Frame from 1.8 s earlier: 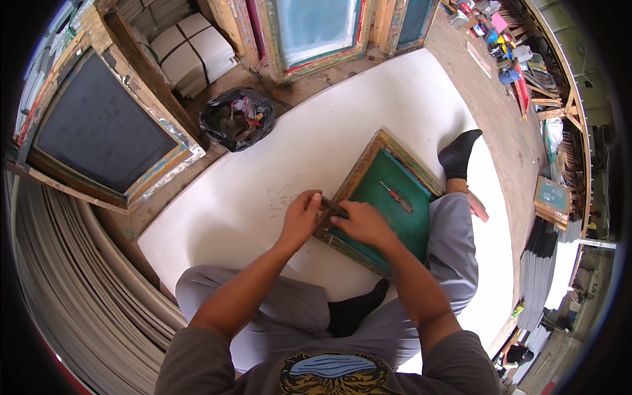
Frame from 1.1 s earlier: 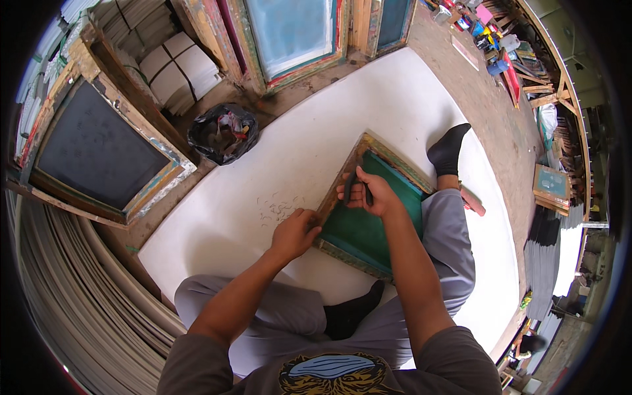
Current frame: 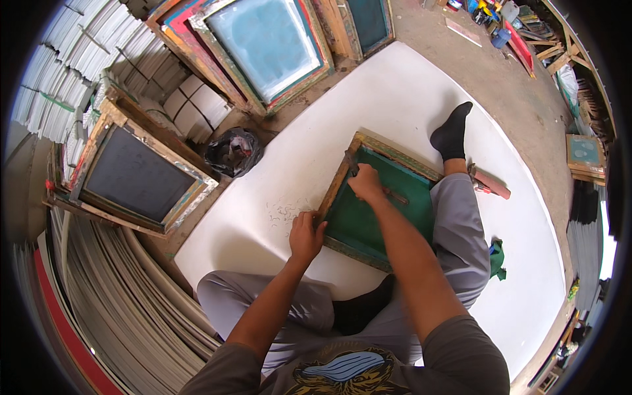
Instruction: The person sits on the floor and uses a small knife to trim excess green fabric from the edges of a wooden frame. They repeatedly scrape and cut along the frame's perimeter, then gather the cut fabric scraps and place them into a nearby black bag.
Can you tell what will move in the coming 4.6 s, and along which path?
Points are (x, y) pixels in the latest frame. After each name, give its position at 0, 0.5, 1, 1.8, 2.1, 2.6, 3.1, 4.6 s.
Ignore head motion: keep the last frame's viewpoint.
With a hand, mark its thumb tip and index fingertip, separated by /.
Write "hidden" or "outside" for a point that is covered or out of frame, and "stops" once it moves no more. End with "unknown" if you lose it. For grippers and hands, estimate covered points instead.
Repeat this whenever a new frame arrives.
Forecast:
dark-handled metal pliers: (353, 166) (303, 228) (341, 184) (357, 174) (355, 159) (309, 217) (332, 195) (354, 168)
left hand: (324, 225)/(315, 215) (280, 206)/(290, 207) (295, 213)/(290, 213) (302, 217)/(298, 218) (305, 217)/(301, 218) (293, 202)/(302, 205) (286, 206)/(285, 207) (328, 218)/(315, 206)
right hand: (350, 183)/(352, 181) (299, 233)/(308, 237) (337, 175)/(338, 185) (348, 164)/(350, 173) (352, 177)/(354, 180) (315, 230)/(320, 230) (331, 187)/(325, 200) (348, 181)/(349, 178)

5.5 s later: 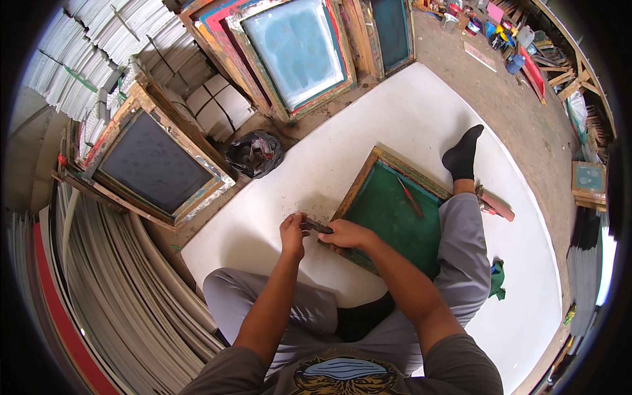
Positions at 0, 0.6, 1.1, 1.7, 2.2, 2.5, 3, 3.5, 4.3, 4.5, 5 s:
dark-handled metal pliers: (317, 227) (373, 184) (376, 180) (375, 171) (377, 173) (379, 169) (380, 169) (383, 181) (346, 197) (318, 226) (315, 230)
left hand: (300, 211)/(306, 214) (323, 221)/(316, 215) (320, 221)/(313, 217) (330, 219)/(325, 215) (324, 218)/(319, 214) (324, 221)/(320, 219) (329, 221)/(326, 219) (330, 221)/(326, 219) (317, 211)/(321, 212) (304, 209)/(320, 213) (303, 208)/(312, 214)
right hand: (320, 234)/(326, 239) (371, 168)/(366, 184) (370, 168)/(371, 182) (372, 187)/(373, 185) (370, 179)/(373, 183) (373, 167)/(375, 180) (373, 166)/(376, 178) (373, 175)/(375, 181) (346, 212)/(349, 213) (315, 234)/(321, 241) (311, 232)/(311, 244)

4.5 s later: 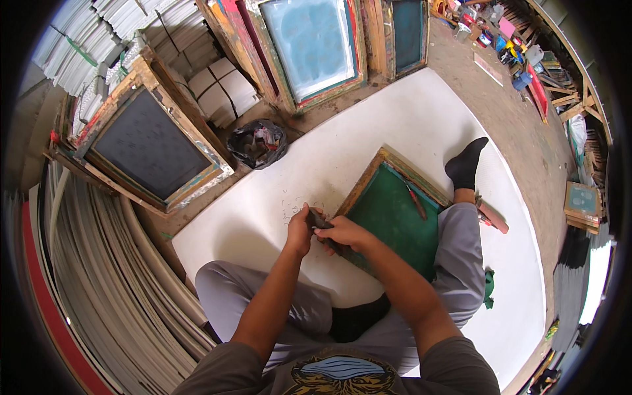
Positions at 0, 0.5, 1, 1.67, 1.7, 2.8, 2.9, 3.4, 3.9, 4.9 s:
dark-handled metal pliers: (319, 222) (315, 227) (348, 203) (369, 182) (370, 182) (375, 175) (377, 171) (331, 210) (349, 199) (373, 185)
left hand: (305, 204)/(321, 210) (304, 203)/(312, 209) (310, 212)/(304, 206) (338, 216)/(327, 206) (339, 216)/(327, 206) (339, 216)/(329, 207) (341, 216)/(331, 206) (311, 206)/(314, 203) (305, 216)/(296, 209) (337, 218)/(330, 210)
right hand: (315, 231)/(320, 238) (311, 229)/(310, 240) (347, 199)/(338, 212) (371, 168)/(361, 177) (371, 168)/(362, 177) (368, 183)/(372, 186) (373, 183)/(376, 185) (329, 224)/(337, 223) (349, 191)/(339, 207) (367, 172)/(366, 178)

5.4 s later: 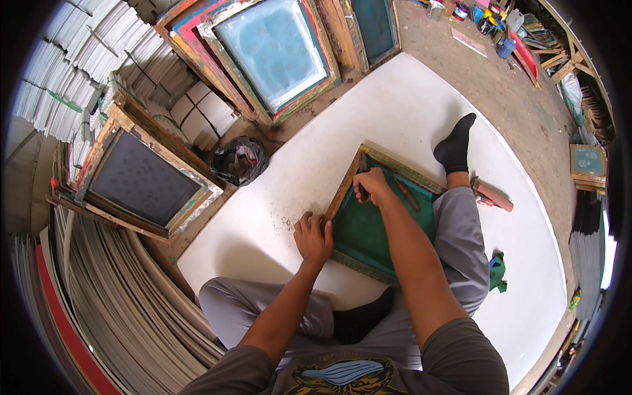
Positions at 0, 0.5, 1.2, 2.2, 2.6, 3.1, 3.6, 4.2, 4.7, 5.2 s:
dark-handled metal pliers: (362, 183) (349, 182) (340, 189) (356, 173) (364, 170) (371, 174) (313, 223) (303, 230) (296, 236) (321, 222)
left hand: (330, 223)/(321, 215) (320, 217)/(313, 211) (289, 220)/(280, 216) (292, 224)/(282, 219) (304, 223)/(296, 216) (307, 225)/(298, 218) (291, 215)/(302, 214) (287, 206)/(295, 213) (279, 215)/(285, 217) (281, 213)/(273, 212)
right hand: (354, 182)/(357, 183) (351, 197)/(354, 196) (335, 182)/(332, 197) (349, 163)/(350, 172) (355, 178)/(359, 179) (363, 188)/(367, 186) (310, 238)/(312, 236) (296, 246)/(302, 242) (289, 246)/(294, 245) (317, 232)/(328, 234)

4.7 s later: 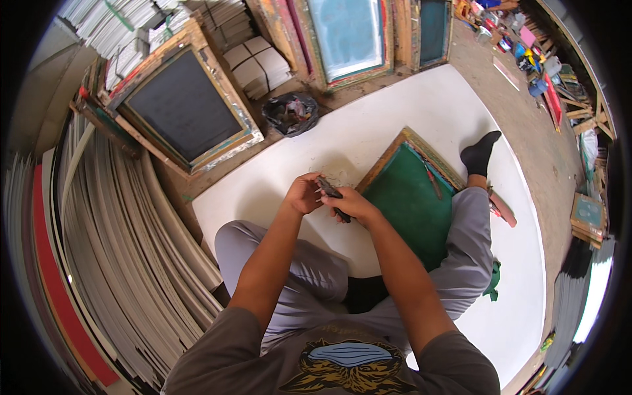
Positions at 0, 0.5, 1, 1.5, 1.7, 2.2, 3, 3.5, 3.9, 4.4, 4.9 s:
dark-handled metal pliers: (332, 194) (355, 188) (396, 202) (387, 205) (387, 204) (417, 178) (413, 143) (414, 144) (416, 140) (416, 141) (412, 148)
left hand: (317, 172)/(321, 176) (318, 172)/(309, 170) (383, 180)/(380, 158) (392, 169)/(390, 145) (391, 169)/(388, 145) (386, 179)/(378, 158) (392, 177)/(383, 158) stops
right hand: (323, 201)/(327, 203) (350, 196)/(357, 201) (389, 208)/(400, 206) (382, 214)/(396, 208) (382, 215)/(395, 207) (420, 185)/(419, 178) (419, 144)/(420, 144) (421, 144)/(423, 146) (415, 147)/(416, 143) (416, 145)/(417, 142) (421, 152)/(421, 148)

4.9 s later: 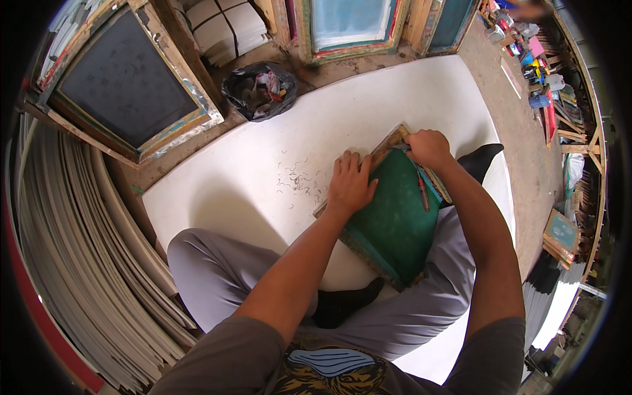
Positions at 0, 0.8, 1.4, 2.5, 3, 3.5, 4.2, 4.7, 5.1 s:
right hand: (414, 153)/(414, 148) (404, 163)/(407, 160) (411, 146)/(415, 143) (411, 149)/(413, 151) (416, 152)/(416, 152) (415, 145)/(417, 138) (412, 150)/(413, 151) (403, 162)/(409, 161) (405, 164)/(411, 163)

